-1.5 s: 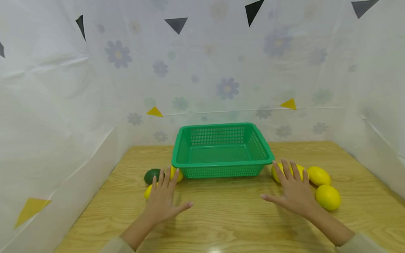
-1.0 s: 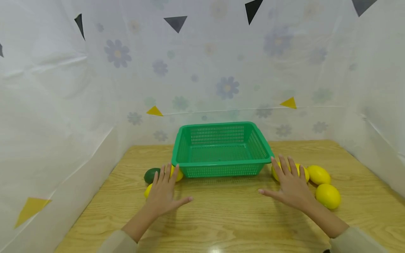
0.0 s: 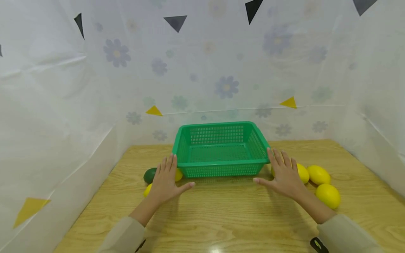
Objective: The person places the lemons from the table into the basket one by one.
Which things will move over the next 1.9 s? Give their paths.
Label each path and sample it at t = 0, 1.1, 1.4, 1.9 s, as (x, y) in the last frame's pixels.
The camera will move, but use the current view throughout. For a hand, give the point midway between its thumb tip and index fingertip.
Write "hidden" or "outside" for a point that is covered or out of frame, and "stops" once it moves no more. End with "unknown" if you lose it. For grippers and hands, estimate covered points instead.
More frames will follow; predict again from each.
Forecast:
left hand: (186, 169) (189, 160) (190, 158) (191, 154)
right hand: (263, 163) (256, 157) (253, 153) (252, 151)

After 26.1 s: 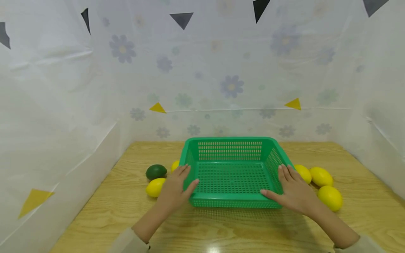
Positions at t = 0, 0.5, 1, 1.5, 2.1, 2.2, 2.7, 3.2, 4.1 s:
left hand: (197, 175) (180, 174) (170, 180) (163, 183) (160, 186) (160, 187) (158, 187) (158, 188) (158, 184)

